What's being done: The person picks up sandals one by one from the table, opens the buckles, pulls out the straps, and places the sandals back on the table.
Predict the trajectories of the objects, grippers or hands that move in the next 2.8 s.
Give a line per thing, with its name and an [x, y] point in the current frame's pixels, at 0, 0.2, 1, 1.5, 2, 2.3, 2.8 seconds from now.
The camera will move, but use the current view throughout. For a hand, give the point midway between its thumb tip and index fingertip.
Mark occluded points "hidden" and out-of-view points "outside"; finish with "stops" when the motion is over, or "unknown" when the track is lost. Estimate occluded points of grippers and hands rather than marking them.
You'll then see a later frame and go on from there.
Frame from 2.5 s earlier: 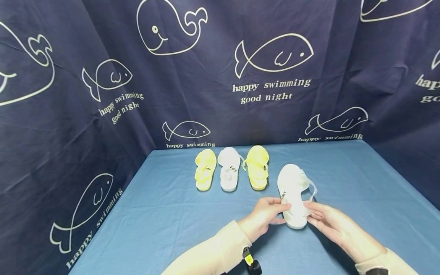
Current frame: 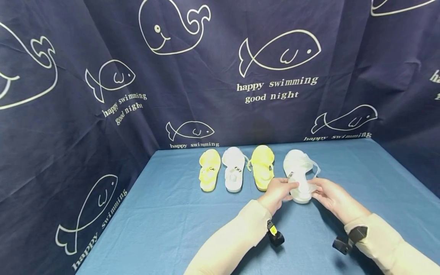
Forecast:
white sandal: [298, 175] [298, 174] [297, 167] [296, 165] [296, 164] [296, 164] hidden
left hand: [302, 183] [301, 181] [299, 176] [300, 173] stops
right hand: [316, 180] [316, 177] [315, 170] [316, 169] [311, 167] [316, 166] unknown

